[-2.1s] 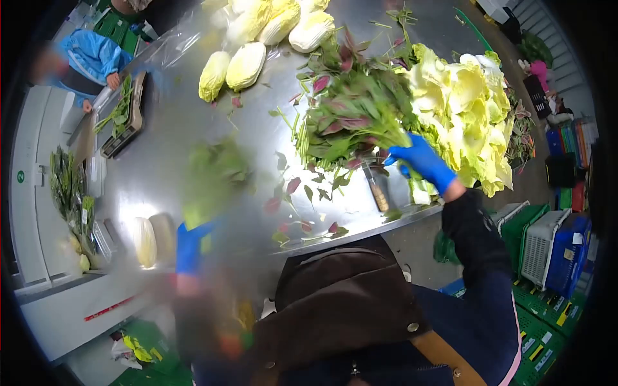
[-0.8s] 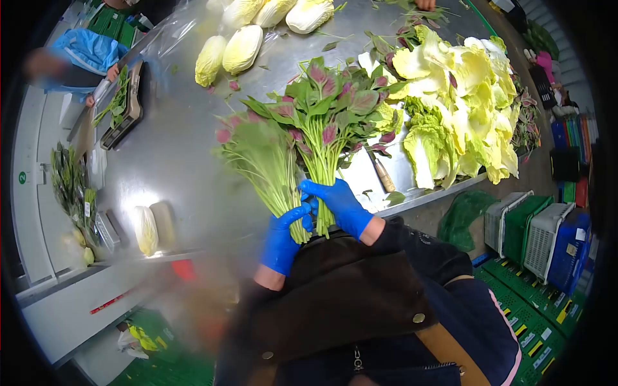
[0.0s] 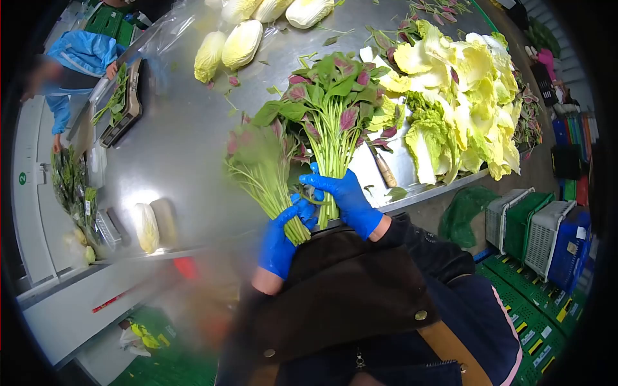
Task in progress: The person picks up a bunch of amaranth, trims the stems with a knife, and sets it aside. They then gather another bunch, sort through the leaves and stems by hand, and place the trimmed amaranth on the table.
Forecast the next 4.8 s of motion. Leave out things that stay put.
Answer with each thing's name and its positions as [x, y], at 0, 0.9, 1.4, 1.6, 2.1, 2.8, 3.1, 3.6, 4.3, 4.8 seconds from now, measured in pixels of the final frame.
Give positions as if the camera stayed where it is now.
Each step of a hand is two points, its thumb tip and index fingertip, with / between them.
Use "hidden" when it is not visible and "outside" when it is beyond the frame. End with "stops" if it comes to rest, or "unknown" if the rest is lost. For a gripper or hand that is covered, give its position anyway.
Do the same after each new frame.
bunch of green and purple amaranth: [265, 172] [272, 177] [278, 172] [273, 169] [234, 162] [265, 159] [266, 160] [238, 166] [200, 168] [201, 163]
bunch of green and purple amaranth: [331, 121] [337, 119] [327, 122] [330, 122] [342, 88] [308, 116] [315, 122] [312, 115] [346, 70] [296, 73]
left hand: [296, 207]/[297, 195] [298, 220]/[295, 204] [305, 221]/[303, 204] [298, 219]/[296, 200] [266, 196]/[261, 182] [304, 198]/[297, 184] [297, 193]/[300, 187] [259, 187]/[263, 182] [245, 200]/[247, 194] [247, 185]/[246, 174]
right hand: [308, 180]/[312, 172] [331, 172]/[332, 166] [322, 185]/[323, 177] [329, 187]/[329, 180] [348, 161]/[350, 150] [302, 178]/[306, 168] [304, 183]/[308, 171] [331, 192]/[333, 177] [346, 150]/[334, 144] [303, 150]/[294, 144]

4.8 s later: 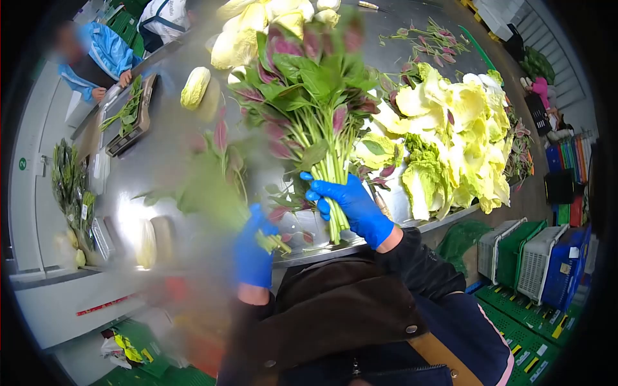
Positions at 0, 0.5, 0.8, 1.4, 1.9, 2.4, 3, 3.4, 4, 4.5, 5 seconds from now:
bunch of green and purple amaranth: [217, 188] [253, 151] [255, 157] [265, 188] [276, 187] [257, 188] [171, 159] [270, 182] [288, 167] stops
bunch of green and purple amaranth: [314, 116] [311, 142] [338, 142] [315, 154] [321, 162] [345, 150] [419, 71] [315, 148] hidden hidden hidden
left hand: [259, 213]/[258, 203] [298, 197]/[288, 187] [281, 225]/[275, 205] [294, 223]/[298, 215] [311, 227]/[313, 216] [263, 241]/[262, 221] [188, 218]/[185, 201] [299, 210]/[302, 201] [298, 215]/[306, 207] [289, 212]/[305, 196] [284, 214]/[301, 199]
right hand: [315, 186]/[306, 180] [307, 218]/[305, 209] [334, 192]/[331, 185] [304, 212]/[299, 210] [321, 213]/[318, 214] [363, 197]/[356, 190] [412, 116]/[398, 114] [312, 199]/[309, 200] [305, 219]/[305, 194] [364, 202]/[363, 202] [342, 209]/[333, 213]

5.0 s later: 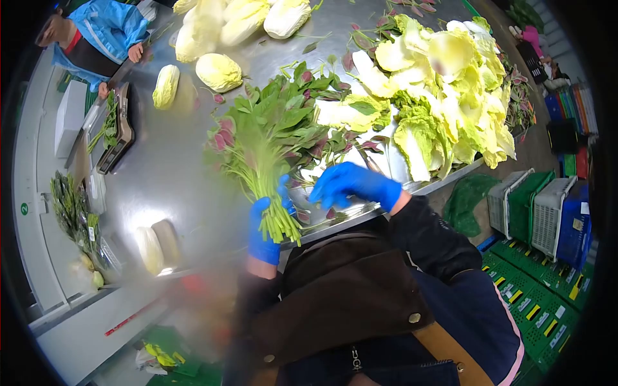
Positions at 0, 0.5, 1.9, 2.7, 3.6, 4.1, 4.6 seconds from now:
bunch of green and purple amaranth: [263, 145] [265, 144] [268, 151] [270, 152] [271, 161] stops
left hand: [265, 200]/[284, 179] [278, 205]/[288, 186] [277, 204]/[288, 186] [285, 207]/[293, 196] [278, 219]/[291, 205] [285, 220]/[298, 206] [278, 230]/[294, 210]
right hand: [325, 185]/[317, 190] [316, 173]/[313, 169] [324, 184]/[325, 184] [287, 193]/[282, 180] [298, 194]/[295, 197] [283, 199]/[280, 183] [295, 237]/[291, 233]

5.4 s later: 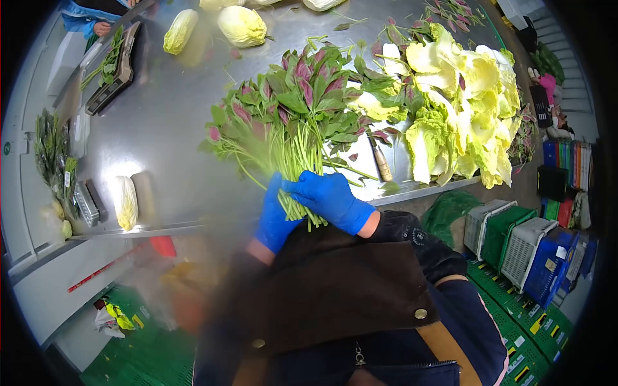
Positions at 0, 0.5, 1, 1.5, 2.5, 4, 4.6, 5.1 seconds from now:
left hand: [273, 177]/[302, 172] [294, 180]/[311, 173] [294, 179]/[310, 171] [299, 181]/[311, 170] [303, 184]/[306, 170] [299, 187]/[313, 179] [300, 189]/[310, 177] [304, 183]/[326, 176]
right hand: [295, 204]/[289, 190] [332, 156]/[329, 146] [325, 165]/[317, 146] [313, 221]/[311, 218] [311, 166]/[315, 157] [308, 168]/[313, 165] [300, 181]/[294, 170] [312, 232]/[300, 228]

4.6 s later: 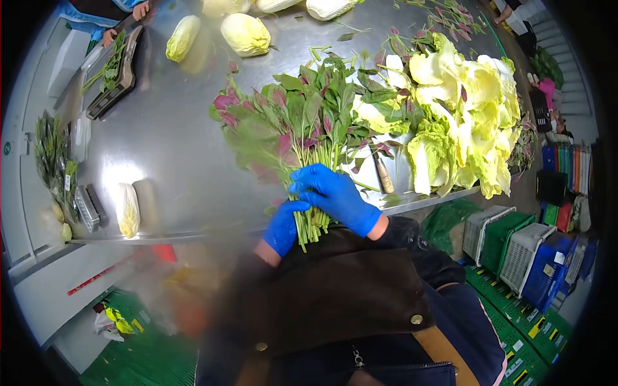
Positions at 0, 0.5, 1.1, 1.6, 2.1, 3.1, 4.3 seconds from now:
bunch of green and purple amaranth: [299, 140] [301, 139] [300, 149] [270, 159] [267, 159] [147, 137] [279, 142]
bunch of green and purple amaranth: hidden hidden hidden [324, 143] [332, 136] [450, 82] hidden
left hand: [304, 203]/[314, 191] [309, 197]/[329, 190] [310, 203]/[311, 189] [306, 216]/[309, 195] [301, 216]/[305, 194] [135, 187]/[137, 183] [291, 192]/[302, 182]
right hand: [305, 195]/[299, 185] [316, 247]/[305, 243] [317, 195]/[312, 180] [320, 203]/[311, 190] [335, 197]/[327, 186] [490, 116]/[488, 103] [306, 189]/[321, 161]

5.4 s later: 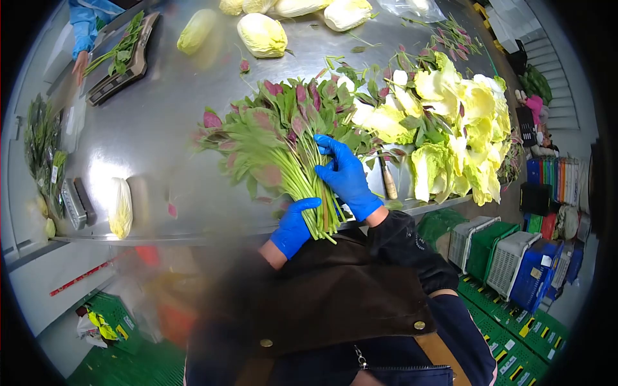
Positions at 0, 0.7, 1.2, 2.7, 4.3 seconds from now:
bunch of green and purple amaranth: [285, 147] [292, 149] [296, 145] [306, 144] [300, 141]
left hand: [318, 203]/[325, 187] [305, 208]/[328, 189] [321, 197]/[335, 183] [316, 194]/[334, 182] [327, 188]/[328, 178]
right hand: [317, 169]/[320, 139] [333, 202]/[326, 200] [361, 152]/[360, 137] [381, 165]/[373, 169] [351, 150]/[345, 149]

